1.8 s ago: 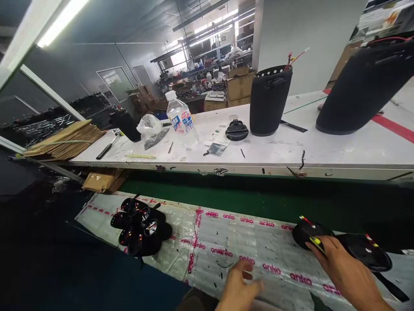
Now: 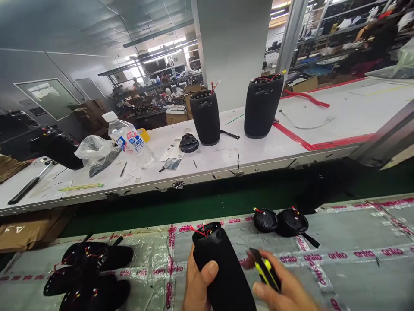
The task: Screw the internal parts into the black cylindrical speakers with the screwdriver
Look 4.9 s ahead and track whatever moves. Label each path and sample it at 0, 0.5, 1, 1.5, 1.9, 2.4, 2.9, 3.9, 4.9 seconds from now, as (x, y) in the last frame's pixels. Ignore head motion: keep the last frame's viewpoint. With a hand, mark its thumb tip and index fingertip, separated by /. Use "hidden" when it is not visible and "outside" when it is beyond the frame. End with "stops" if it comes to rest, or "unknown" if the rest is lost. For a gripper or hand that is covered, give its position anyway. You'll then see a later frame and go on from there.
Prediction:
black cylindrical speaker: (221, 270) (234, 283) (232, 283) (229, 282) (224, 276) (233, 289) (236, 296) (238, 296) (241, 298)
yellow and black utility knife: (266, 271) (250, 269) (249, 271) (246, 276) (263, 281) (255, 276) (257, 275) (264, 265) (258, 271)
left hand: (215, 262)/(210, 235) (230, 272)/(213, 238) (232, 271)/(212, 242) (231, 273)/(204, 244) (217, 253)/(195, 241) (240, 280)/(219, 245) (246, 285)/(225, 245) (242, 283)/(232, 250) (248, 288)/(227, 248)
right hand: (254, 282)/(247, 254) (257, 272)/(247, 268) (257, 275)/(251, 274) (257, 280)/(250, 279) (266, 288)/(257, 281) (271, 277)/(256, 276) (278, 272)/(259, 273) (260, 268)/(258, 268) (271, 275)/(271, 285)

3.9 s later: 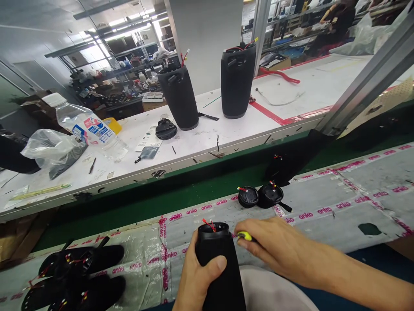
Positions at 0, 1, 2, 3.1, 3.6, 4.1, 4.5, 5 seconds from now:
black cylindrical speaker: (221, 268) (223, 269) hidden (226, 268) (226, 262) (227, 261) (228, 261) (226, 265)
yellow and black utility knife: (245, 236) (241, 242) (234, 219) (240, 247) (247, 216) (233, 217) (242, 220) (239, 240)
right hand: (241, 239)/(240, 239) (252, 243)/(251, 251) (227, 239)/(241, 234) (256, 243)/(248, 245) (239, 223)/(234, 217) (225, 229)/(243, 228) (237, 221)/(234, 221) (247, 240)/(245, 245)

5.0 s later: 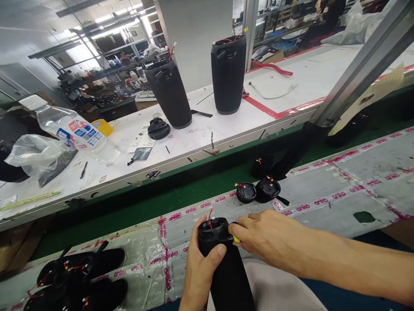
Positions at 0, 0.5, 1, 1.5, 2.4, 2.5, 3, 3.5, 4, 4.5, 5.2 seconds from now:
yellow and black utility knife: (237, 238) (238, 241) (238, 243) (239, 242) (243, 236) (242, 237) (241, 242) (242, 244) (244, 238) (244, 235) (273, 210)
right hand: (245, 237)/(243, 242) (252, 238)/(248, 247) (260, 239)/(245, 244) (263, 245)/(248, 247) (249, 235)/(244, 236) (249, 235)/(243, 236) (252, 241)/(253, 249) (263, 242)/(253, 250) (245, 240)/(244, 242) (250, 233)/(246, 234) (252, 224)/(242, 221)

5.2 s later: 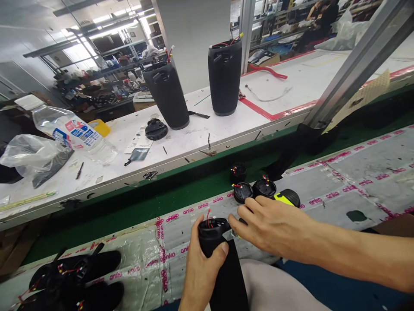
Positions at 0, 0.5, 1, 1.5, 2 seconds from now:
black cylindrical speaker: (223, 263) (221, 263) (192, 254) (198, 248) (207, 236)
yellow and black utility knife: (268, 210) (264, 196) (270, 217) (247, 256) (236, 260)
left hand: (223, 240)/(204, 217) (222, 241)/(203, 216) (174, 229)/(172, 221) (164, 233)/(173, 215) (184, 226)/(182, 221)
right hand: (248, 224)/(238, 221) (240, 220)/(239, 219) (274, 216)/(254, 211) (229, 252)/(213, 234) (232, 257)/(224, 237)

